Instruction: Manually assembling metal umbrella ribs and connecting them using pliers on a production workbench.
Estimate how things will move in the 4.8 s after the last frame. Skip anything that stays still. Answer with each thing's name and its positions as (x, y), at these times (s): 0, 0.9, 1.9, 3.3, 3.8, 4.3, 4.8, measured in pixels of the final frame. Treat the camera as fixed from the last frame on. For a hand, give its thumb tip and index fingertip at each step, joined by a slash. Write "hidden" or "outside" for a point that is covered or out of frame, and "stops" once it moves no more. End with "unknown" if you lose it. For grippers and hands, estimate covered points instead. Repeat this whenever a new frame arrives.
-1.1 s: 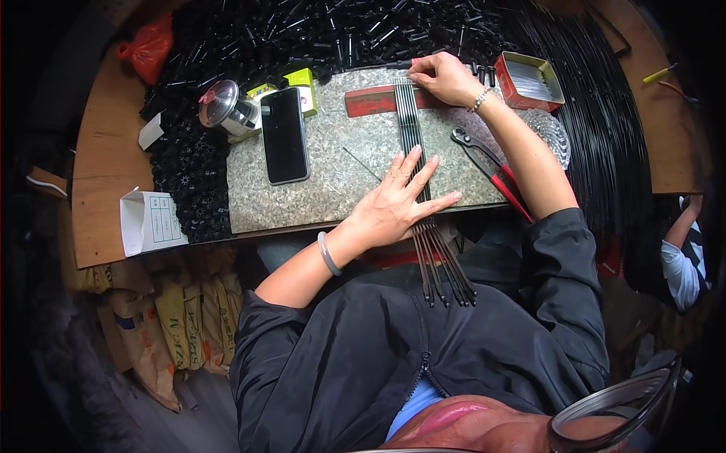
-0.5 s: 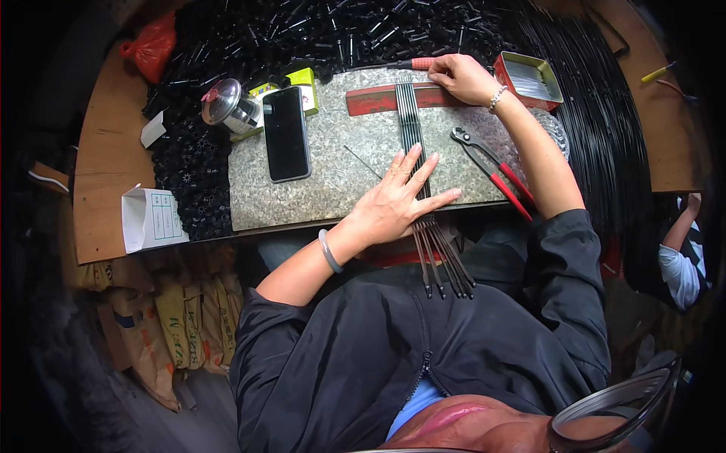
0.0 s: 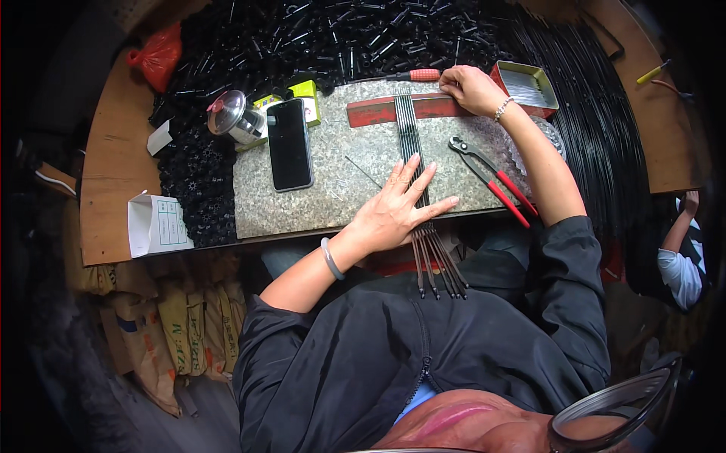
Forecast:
left hand: (418, 218)/(459, 199) (418, 218)/(458, 200) (442, 259)/(458, 199) (444, 284)/(458, 240) (456, 268)/(460, 243) (455, 257)/(461, 241) (454, 259)/(457, 242)
right hand: (442, 88)/(446, 86) (438, 85)/(436, 82) (522, 68)/(523, 65) (494, 281)/(500, 276) (497, 279)/(503, 278) unknown

